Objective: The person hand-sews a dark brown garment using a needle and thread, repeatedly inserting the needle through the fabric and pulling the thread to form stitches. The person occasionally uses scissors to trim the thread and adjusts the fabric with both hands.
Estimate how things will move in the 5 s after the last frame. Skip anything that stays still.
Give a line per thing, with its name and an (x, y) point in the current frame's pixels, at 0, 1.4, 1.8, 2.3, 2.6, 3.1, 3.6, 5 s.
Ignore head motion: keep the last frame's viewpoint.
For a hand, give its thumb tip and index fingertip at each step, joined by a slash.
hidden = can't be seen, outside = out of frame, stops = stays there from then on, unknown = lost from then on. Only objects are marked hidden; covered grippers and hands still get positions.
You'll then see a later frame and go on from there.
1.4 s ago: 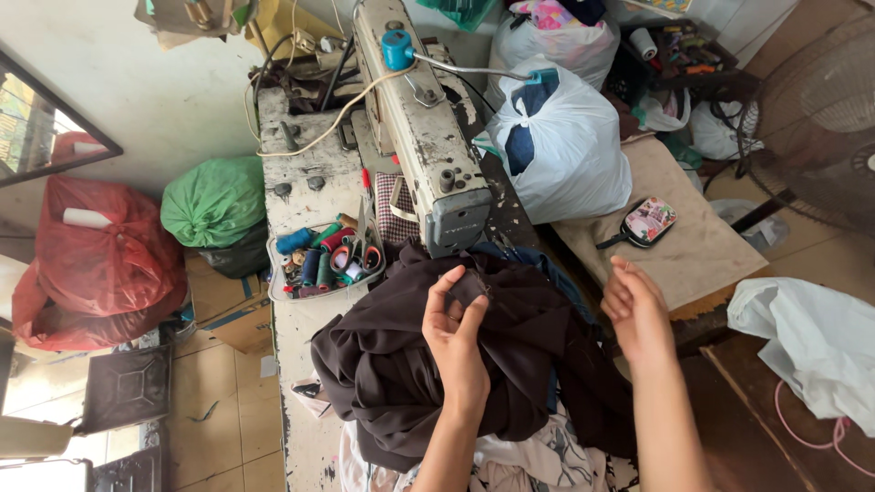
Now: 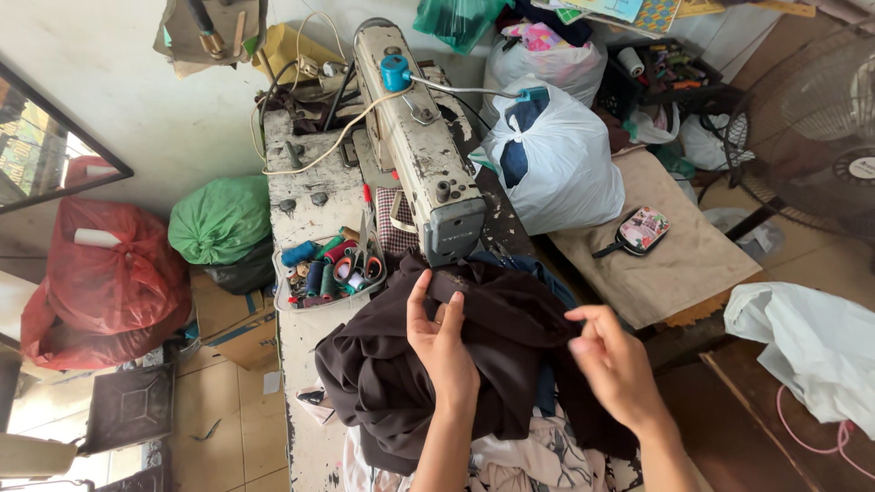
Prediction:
left hand: (459, 299)/(432, 274) (494, 308)/(467, 275) stops
right hand: (572, 334)/(569, 318) (520, 305)/(517, 297) stops

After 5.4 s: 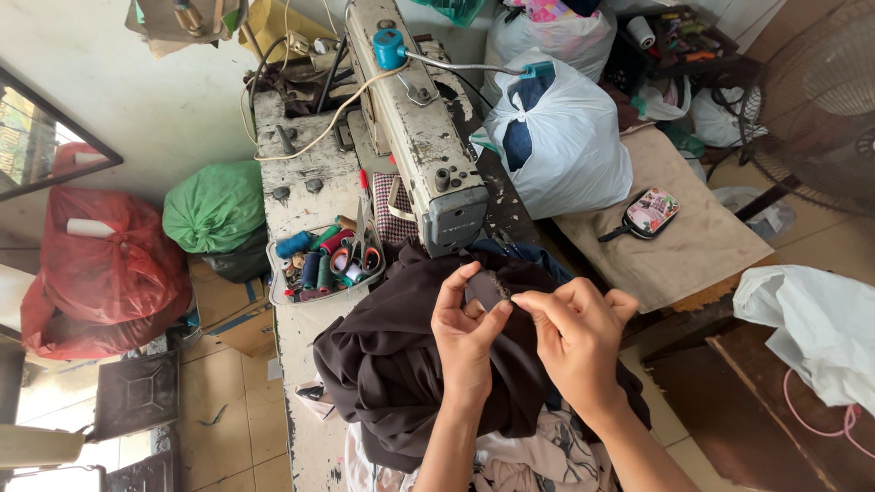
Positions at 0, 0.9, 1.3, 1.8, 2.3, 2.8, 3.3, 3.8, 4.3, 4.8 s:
sewing needle with thread: (509, 299) (513, 312) (545, 319) (532, 288) (506, 288) (571, 290) (549, 279) (611, 265) (597, 302) (779, 282)
left hand: (508, 306)/(478, 267) (521, 314)/(484, 272) (501, 297)/(459, 269) (500, 303)/(464, 278) (493, 298)/(473, 280) (487, 297)/(466, 274) (480, 296)/(456, 273) (484, 296)/(458, 272) (481, 293)/(444, 285) (474, 291)/(439, 282)
right hand: (525, 301)/(521, 296) (522, 318)/(524, 308) (549, 332)/(555, 306) (541, 289)/(564, 242) (550, 295)/(520, 292) (584, 302)/(554, 272) (558, 285)/(550, 274) (604, 273)/(602, 272) (638, 298)/(639, 290) (782, 274)/(786, 285)

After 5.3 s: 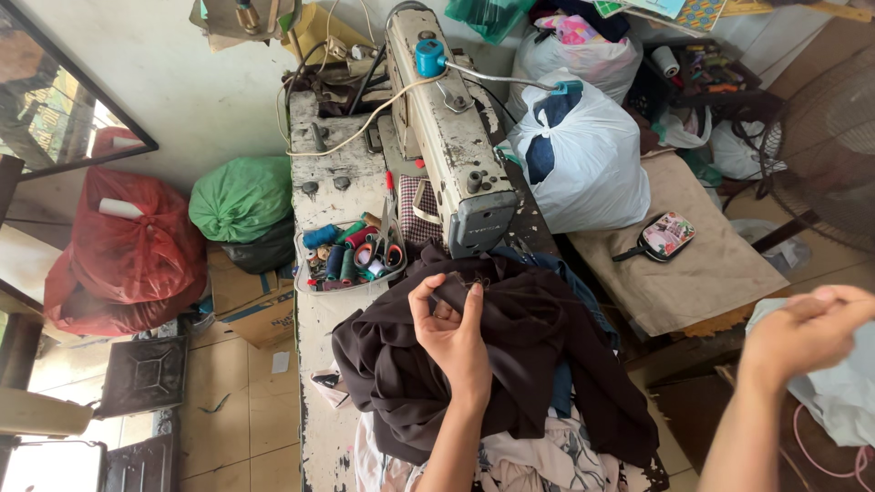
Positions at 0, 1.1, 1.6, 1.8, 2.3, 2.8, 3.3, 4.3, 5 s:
sewing needle with thread: hidden (551, 315) (593, 324) (584, 320) (562, 309) (540, 298) (580, 294) (657, 286) (735, 282)
left hand: (478, 289)/(444, 278) (492, 292)/(474, 271) (500, 293)/(480, 275) (507, 294)/(486, 276) (514, 298)/(490, 276) (518, 300)/(501, 282) (505, 294)/(481, 270) (506, 296)/(464, 259) (500, 295)/(458, 258)
right hand: (830, 305)/(814, 302) (558, 317)/(558, 324) (606, 333)/(604, 336) (613, 311)/(611, 316) (553, 300)/(557, 278) (572, 291)/(574, 304) (558, 293)/(551, 277) (678, 288)/(672, 299) (755, 278)/(745, 297)

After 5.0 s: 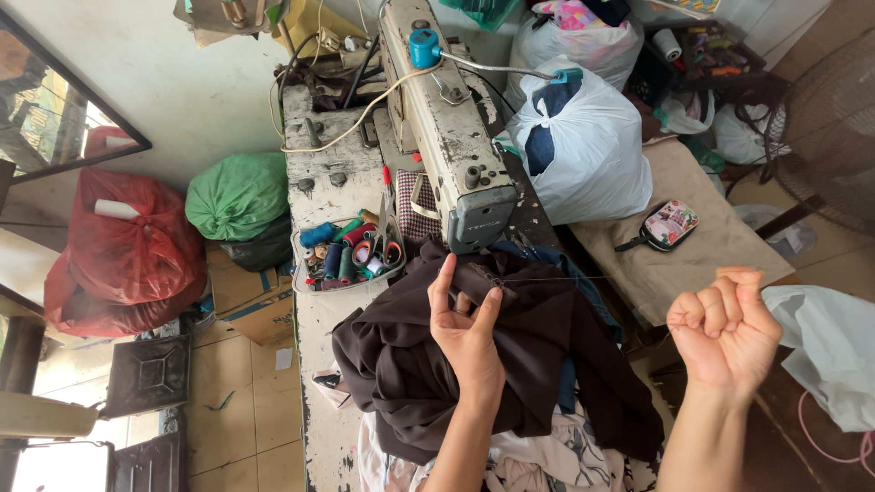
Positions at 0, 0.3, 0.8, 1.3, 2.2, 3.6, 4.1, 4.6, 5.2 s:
dark brown garment: (455, 351) (456, 352) (444, 354) (455, 347) (476, 340) (462, 339) (473, 332) stops
black-handled scissors: (383, 235) (383, 235) (383, 235) (383, 235) (383, 235) (390, 208) (494, 438) (452, 412) (443, 417)
left hand: (499, 293)/(456, 256) (494, 292)/(450, 253) (453, 295)/(458, 261) (428, 292)/(447, 259) (388, 367)/(370, 360) (407, 398)/(402, 395) (421, 405)/(418, 399) (431, 415)/(428, 409) (424, 437)/(423, 434)
right hand: (759, 272)/(749, 291) (674, 260)/(675, 259) (499, 290)/(513, 277) (516, 423)/(516, 404) (508, 359)/(521, 366) (376, 232)/(393, 223) (509, 462)/(517, 456) (469, 436)/(471, 430) (477, 437)/(471, 434)

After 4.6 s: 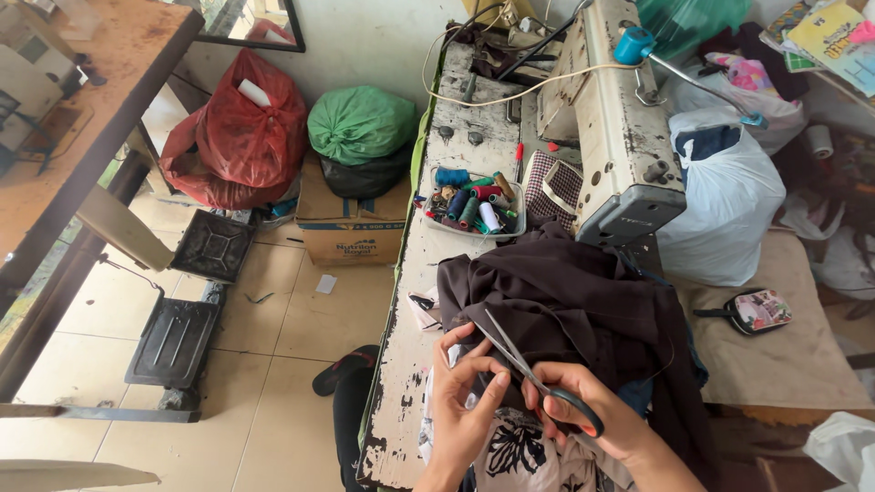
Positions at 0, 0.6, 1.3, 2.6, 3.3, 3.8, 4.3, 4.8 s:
sewing needle with thread: hidden hidden hidden hidden (665, 403) (706, 388) (764, 366) outside
black-handled scissors: (536, 379) (539, 375) (495, 194) (510, 209) stops
left hand: (505, 376)/(502, 370) (492, 392)/(491, 389) (427, 364)/(410, 333) (557, 383)/(557, 380) (618, 410)/(620, 402) (717, 395)/(716, 362) (573, 274)/(550, 305) (621, 292)/(600, 303)
right hand: (550, 403)/(535, 406) (572, 403)/(541, 407) (485, 215)/(513, 205) (682, 414)/(684, 405) (659, 408)/(663, 405) (706, 426)/(726, 418) (764, 367)/(777, 369) outside

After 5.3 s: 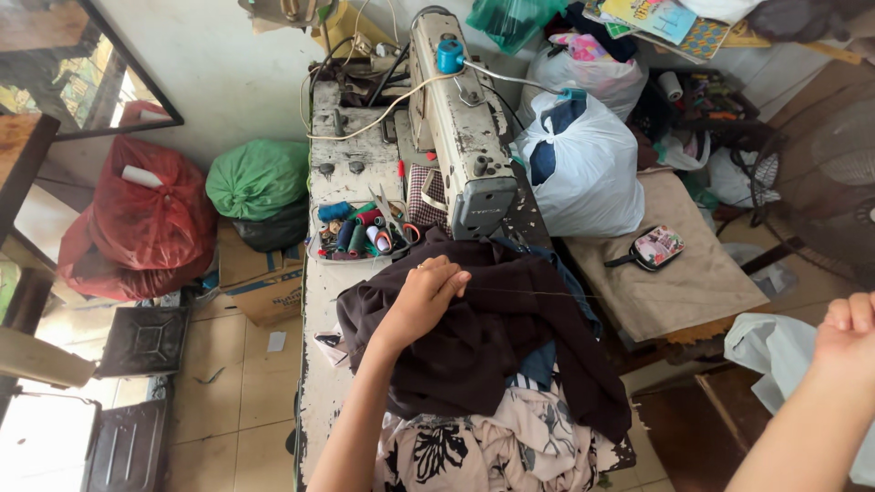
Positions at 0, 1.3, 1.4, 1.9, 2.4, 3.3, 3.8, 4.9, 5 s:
left hand: (466, 276)/(454, 291) (508, 292)/(517, 290) (498, 282)/(503, 281) (504, 303)/(521, 307) (526, 319)/(533, 324) (526, 319)/(544, 329) (557, 333)/(556, 326) (559, 334)/(553, 337) (562, 341)/(557, 337)
right hand: outside (673, 333)/(662, 325) (643, 334)/(632, 340) (641, 342)/(622, 342) (617, 353)/(607, 353) (574, 348)/(575, 343) (581, 349)/(584, 343) (585, 350)/(591, 349) (585, 350)/(590, 349)

